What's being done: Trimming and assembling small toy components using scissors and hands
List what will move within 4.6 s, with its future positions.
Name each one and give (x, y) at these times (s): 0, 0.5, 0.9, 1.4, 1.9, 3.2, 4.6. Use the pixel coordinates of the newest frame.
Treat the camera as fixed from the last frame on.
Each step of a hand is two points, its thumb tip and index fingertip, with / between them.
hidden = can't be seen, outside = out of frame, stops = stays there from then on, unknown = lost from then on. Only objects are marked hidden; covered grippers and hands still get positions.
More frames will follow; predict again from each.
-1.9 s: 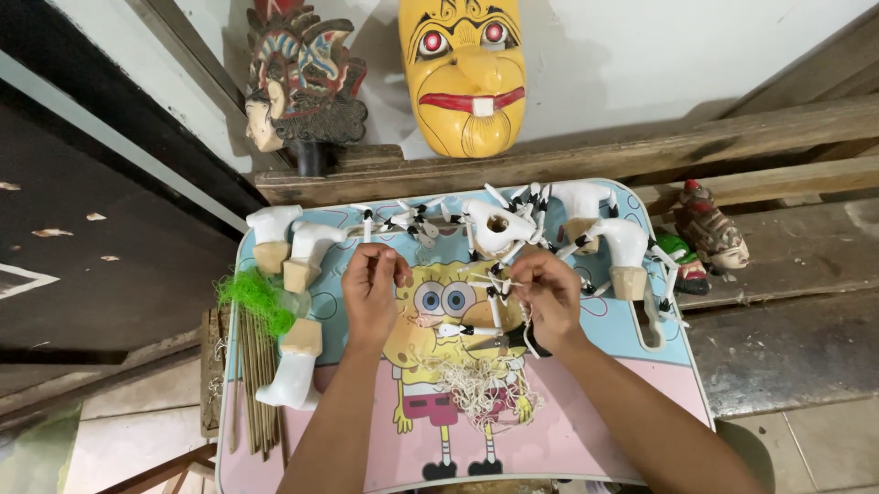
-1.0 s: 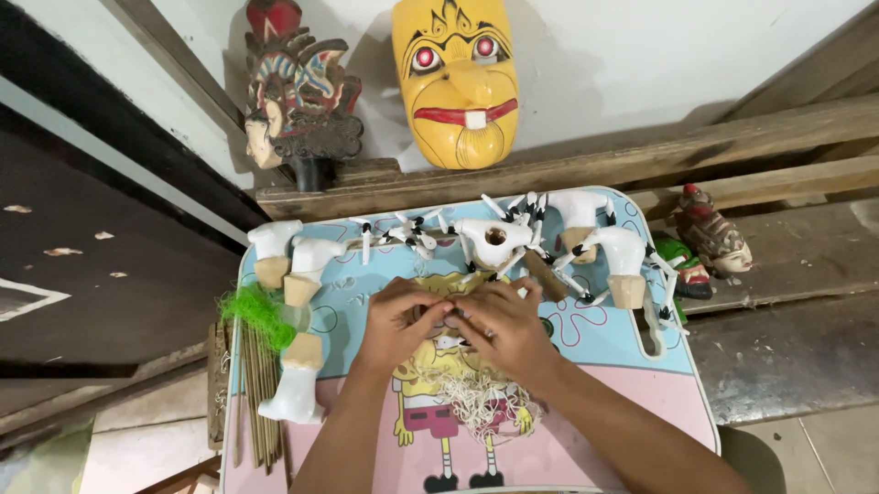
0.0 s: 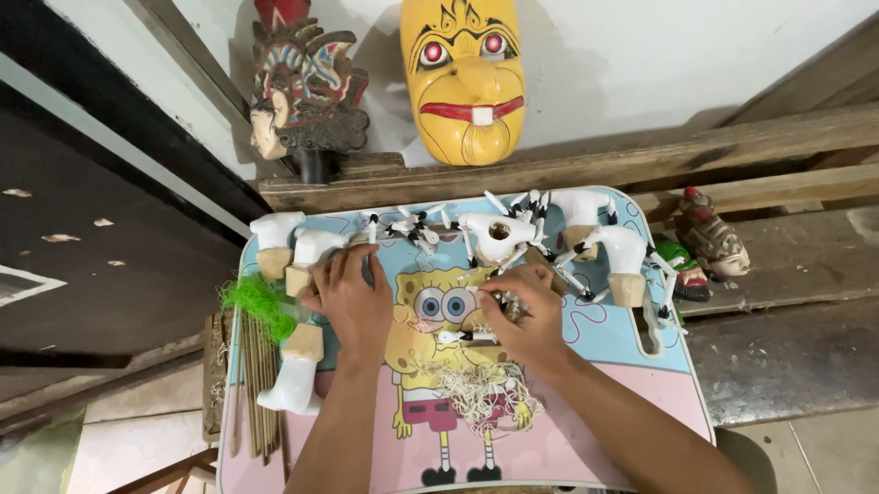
white puppet arm piece with black band: (372, 232) (379, 257) (386, 266) (426, 300) (444, 295) (434, 298) (430, 295)
left hand: (369, 259)/(377, 251) (356, 257)/(358, 247) (368, 259)/(369, 259) (430, 278)/(439, 269) (449, 289)/(458, 279) (462, 297)/(460, 291) (457, 298)/(453, 289)
right hand: (483, 292)/(480, 288) (546, 287)/(547, 288) (545, 285)/(547, 286) (482, 294)/(482, 290) (480, 288)/(481, 286) (471, 294)/(473, 291) (466, 294)/(465, 294)

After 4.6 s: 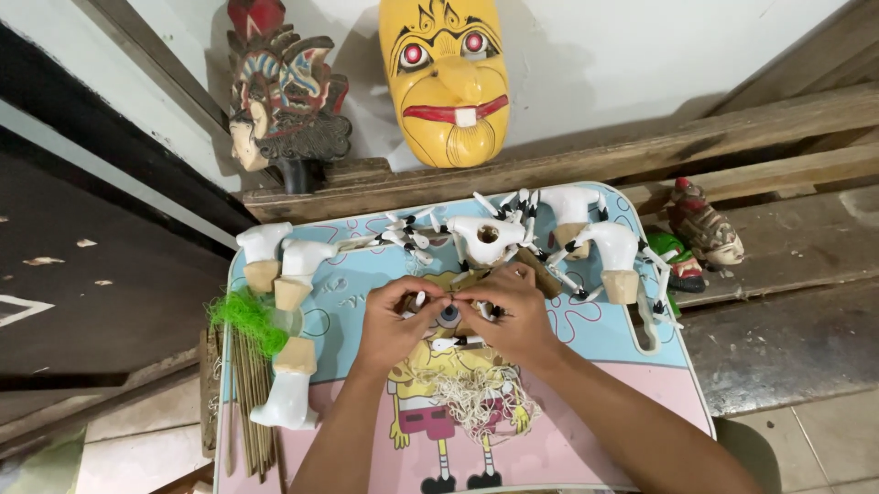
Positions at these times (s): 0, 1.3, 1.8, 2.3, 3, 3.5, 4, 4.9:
white puppet arm piece with black band: (419, 301) (448, 294) (450, 293) (451, 292) (451, 292) (452, 294) (453, 294) (457, 302)
left hand: (447, 302)/(443, 293) (454, 297)/(459, 279) (453, 295)/(462, 279) (453, 296)/(460, 279) (453, 296)/(460, 277) (455, 300)/(456, 275) (456, 299)/(452, 276) (383, 266)/(385, 269)

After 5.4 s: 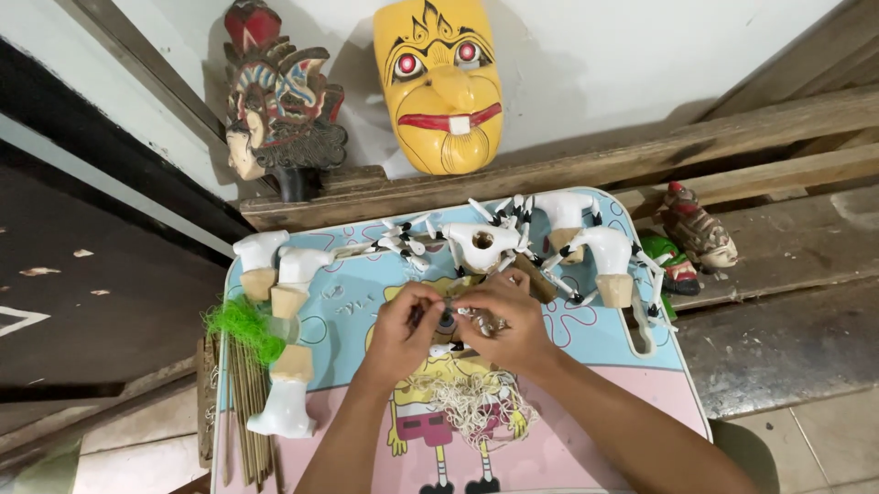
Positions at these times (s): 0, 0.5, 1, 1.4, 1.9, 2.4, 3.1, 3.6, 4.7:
string-tied bunch of white and black puppet limbs: (483, 320) (477, 324) (477, 334) (480, 325) (461, 317) (466, 311) (462, 305) (466, 302) (476, 321)
white puppet arm piece with black band: (460, 312) (453, 320) hidden hidden hidden hidden hidden (438, 305) (433, 312)
left hand: (444, 306)/(442, 302) (442, 313)/(436, 331) (447, 325)/(415, 345) (433, 314)/(408, 336) (464, 330)/(461, 302) (447, 320)/(445, 312) (448, 313)/(447, 308) (444, 306)/(444, 304) (420, 298)/(423, 300)
right hand: (454, 314)/(453, 307) (449, 319)/(448, 312) (444, 333)/(453, 329) (462, 323)/(465, 321) (450, 322)/(452, 308) (447, 321)/(450, 301) (450, 319)/(453, 302) (452, 308)/(452, 295) (472, 293)/(474, 283)

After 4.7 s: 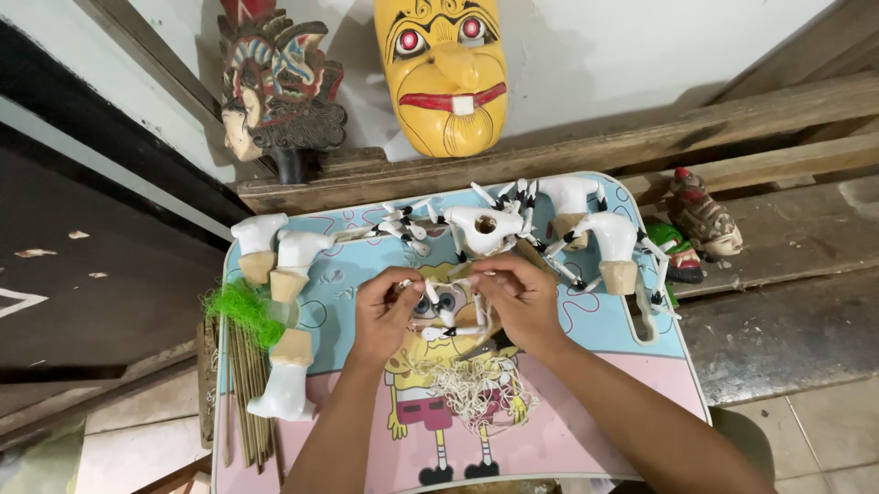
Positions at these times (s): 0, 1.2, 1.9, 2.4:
left hand: (421, 284)/(425, 285) (426, 286)/(426, 290) (446, 299)/(442, 299) (445, 299)/(443, 300)
right hand: (474, 279)/(476, 269) (462, 305)/(458, 302) (444, 314)/(445, 287) (450, 306)/(450, 294)

